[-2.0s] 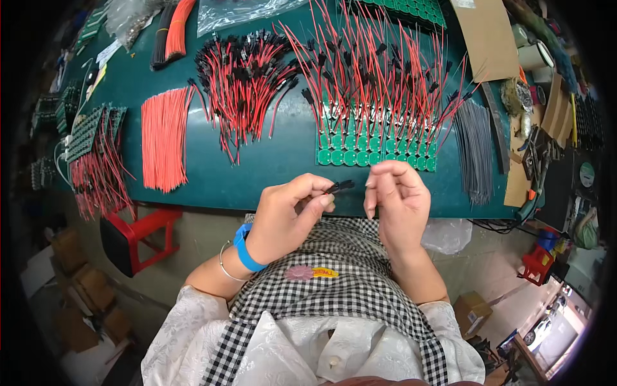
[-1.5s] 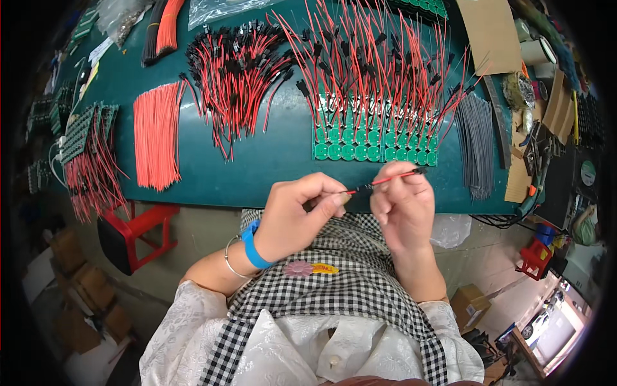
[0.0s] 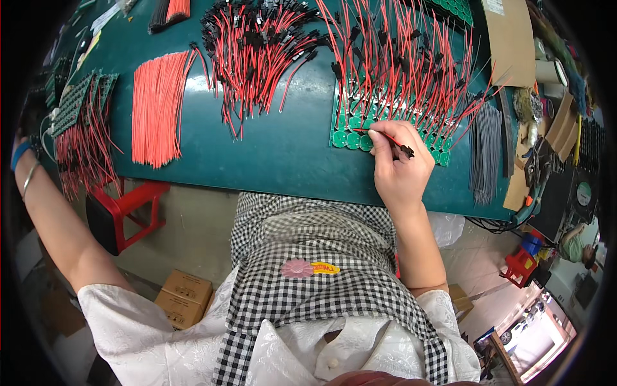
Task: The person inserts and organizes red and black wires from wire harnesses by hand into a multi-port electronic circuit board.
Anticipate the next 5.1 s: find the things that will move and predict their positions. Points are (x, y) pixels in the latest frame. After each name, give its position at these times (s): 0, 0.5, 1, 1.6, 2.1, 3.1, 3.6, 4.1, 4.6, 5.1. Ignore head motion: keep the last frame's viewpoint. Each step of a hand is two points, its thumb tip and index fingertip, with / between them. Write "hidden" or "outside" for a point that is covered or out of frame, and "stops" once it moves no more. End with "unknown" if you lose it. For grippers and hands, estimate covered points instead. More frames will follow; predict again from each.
red and black wire with black plug: (386, 136) (383, 140) (383, 142) (382, 139) (380, 139) (387, 137) (383, 138) (376, 136) (373, 135) (372, 131)
red and black wire with black plug: hidden (196, 116) (301, 148) (304, 151) (305, 153) (308, 154) stops

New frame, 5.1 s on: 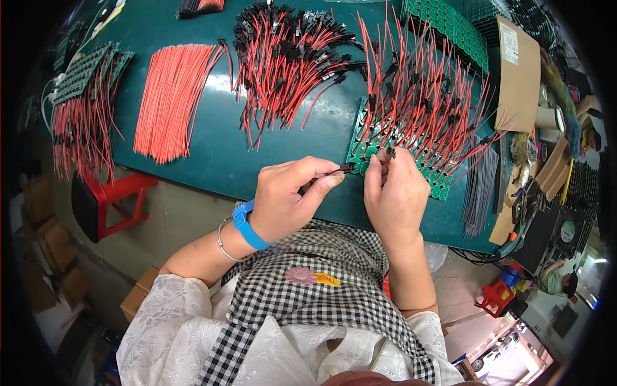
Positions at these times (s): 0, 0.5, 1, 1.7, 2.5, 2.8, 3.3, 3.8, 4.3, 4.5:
red and black wire with black plug: (383, 160) (385, 159) (389, 156) (385, 146) hidden hidden hidden hidden hidden hidden
red and black wire with black plug: (324, 176) (326, 175) (331, 175) (334, 170) (409, 176) (407, 177) (407, 175) (394, 154) hidden hidden
red and black wire with black plug: (317, 96) (317, 96) (317, 96) (317, 96) (319, 93) (315, 124) (313, 144) (305, 136) (389, 187) (400, 186)
left hand: (332, 176)/(331, 166) (336, 177)/(335, 167) (340, 179)/(337, 169) (336, 177)/(335, 168) (320, 111)/(314, 108) (296, 134)/(292, 135) (300, 146)/(299, 140) (295, 145)/(294, 140) (374, 194)/(375, 191) (379, 196)/(379, 191)
right hand: (377, 161)/(384, 160) (376, 159)/(385, 160) (376, 157)/(386, 157) (372, 152)/(385, 157) (397, 167)/(401, 163) (394, 167)/(398, 168) (394, 167)/(399, 166) (382, 157)/(391, 162) (387, 186)/(388, 178) (402, 180)/(401, 178)

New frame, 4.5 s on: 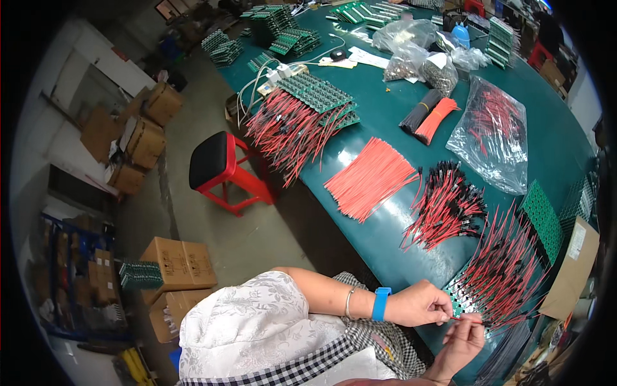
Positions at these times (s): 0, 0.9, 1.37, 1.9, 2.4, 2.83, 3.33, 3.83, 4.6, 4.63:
red and black wire with black plug: (461, 319) (474, 326) (474, 317) (475, 321) (473, 318) (473, 307) hidden hidden hidden hidden
red and black wire with black plug: hidden hidden hidden hidden hidden (438, 221) (456, 263) (454, 356) (477, 325) (477, 325)
left hand: (447, 318)/(448, 316) outside outside (429, 336)/(442, 323) (436, 230)/(430, 220) (436, 222)/(427, 219) (438, 281)/(440, 277) (427, 343)/(426, 346) (441, 231)/(436, 227) (442, 231)/(436, 227)
right hand: (463, 318)/(463, 316) (468, 315)/(468, 316) (465, 305)/(467, 305) (467, 310)/(469, 310) (466, 308)/(470, 307) (467, 303)/(471, 307) (462, 304)/(470, 307) (434, 348)/(440, 344) (471, 315)/(472, 314) (471, 315)/(472, 315)

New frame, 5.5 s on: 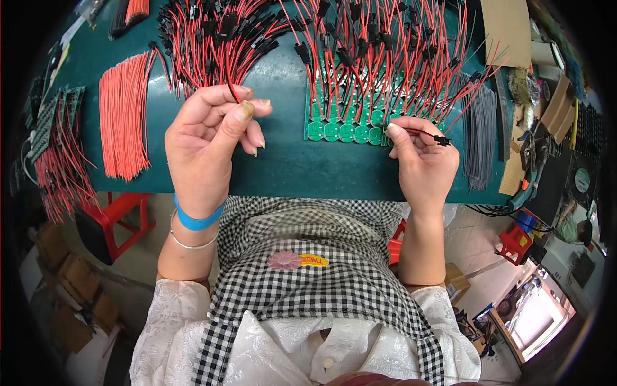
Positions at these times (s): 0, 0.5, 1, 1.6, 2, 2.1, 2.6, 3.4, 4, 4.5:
red and black wire with black plug: (416, 130) (412, 131) (394, 115) hidden hidden hidden hidden hidden hidden hidden
red and black wire with black plug: (232, 91) (267, 102) (268, 102) (320, 119) (427, 142) (431, 136) (429, 135) (428, 131) (428, 133) (416, 111)
red and black wire with black plug: hidden hidden hidden hidden hidden hidden (252, 83) (285, 130) (284, 127) (296, 129)
left hand: (244, 105)/(247, 91) (274, 132)/(274, 121) (276, 137)/(277, 125) (308, 159)/(313, 152) (326, 157)/(328, 146) (287, 104)/(281, 92) (246, 88)/(231, 92) (288, 137)/(286, 131) (290, 137)/(282, 136) (299, 147)/(297, 141)
right hand: (391, 124)/(393, 122) (390, 123)/(394, 122) (382, 118)/(399, 123) (365, 125)/(381, 124) (399, 144)/(397, 142) (410, 132)/(410, 129) (404, 129)/(406, 129) (406, 126)/(409, 126) (406, 129)/(409, 130) (394, 120)/(405, 125)

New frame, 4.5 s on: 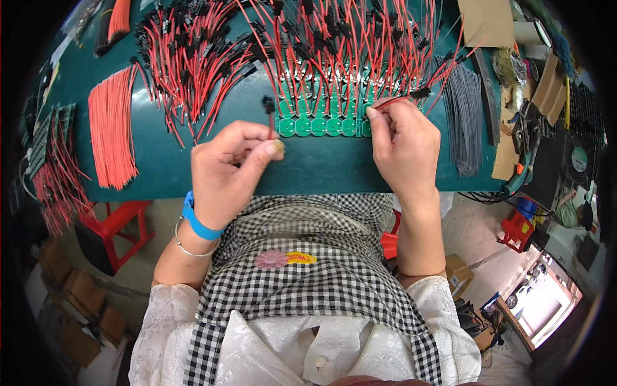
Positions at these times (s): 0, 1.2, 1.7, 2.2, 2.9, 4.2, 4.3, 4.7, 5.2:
red and black wire with black plug: (271, 127) (415, 124) (418, 122) (418, 122) (401, 105) hidden hidden hidden hidden
red and black wire with black plug: hidden (221, 89) (198, 103) (220, 117) (277, 142) (433, 134) (435, 132) (430, 126) (425, 123)
red and black wire with black plug: hidden hidden hidden hidden hidden hidden (221, 79) (178, 88) (206, 103)
left hand: (275, 145)/(273, 140) (221, 90)/(208, 94) (199, 96)/(195, 97) (221, 111)/(217, 111) (277, 149)/(269, 142) (231, 79)/(218, 81) (226, 80)/(214, 83) (173, 81)/(178, 79) (213, 113)/(214, 102)
right hand: (371, 111)/(383, 115) (399, 120)/(402, 121) (400, 118)/(403, 118) (402, 118)/(403, 119) (384, 109)/(397, 115) (406, 128)/(406, 127) (408, 123)/(408, 123) (405, 119)/(405, 118) (402, 116)/(405, 117)

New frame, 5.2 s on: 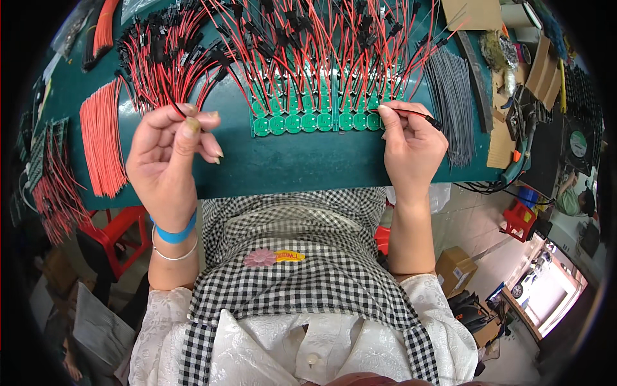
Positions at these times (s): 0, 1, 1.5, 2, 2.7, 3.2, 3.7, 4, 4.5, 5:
red and black wire with black plug: (179, 111) (376, 188) (424, 122) (421, 122) (415, 119) (397, 91) hidden hidden hidden hidden
red and black wire with black plug: hidden hidden hidden hidden (199, 100) (194, 101) (226, 126) (350, 122) hidden hidden
red and black wire with black plug: hidden hidden hidden hidden hidden (189, 112) (211, 163) (227, 161) (166, 106) hidden
left hand: (187, 120)/(188, 109) (332, 195)/(342, 187) (201, 88)/(189, 90) (186, 94)/(178, 102) (207, 102)/(193, 98) (189, 109)/(184, 115) (211, 156)/(211, 159) (221, 161)/(220, 166) (157, 98)/(153, 89) (50, 150)/(35, 155)
right hand: (384, 106)/(387, 107) (345, 204)/(346, 188) (398, 114)/(401, 109) (398, 114)/(400, 109) (395, 110)/(400, 108) (388, 103)/(404, 109) (264, 150)/(255, 135) (373, 107)/(355, 113) (402, 133)/(402, 135) (415, 110)/(413, 105)

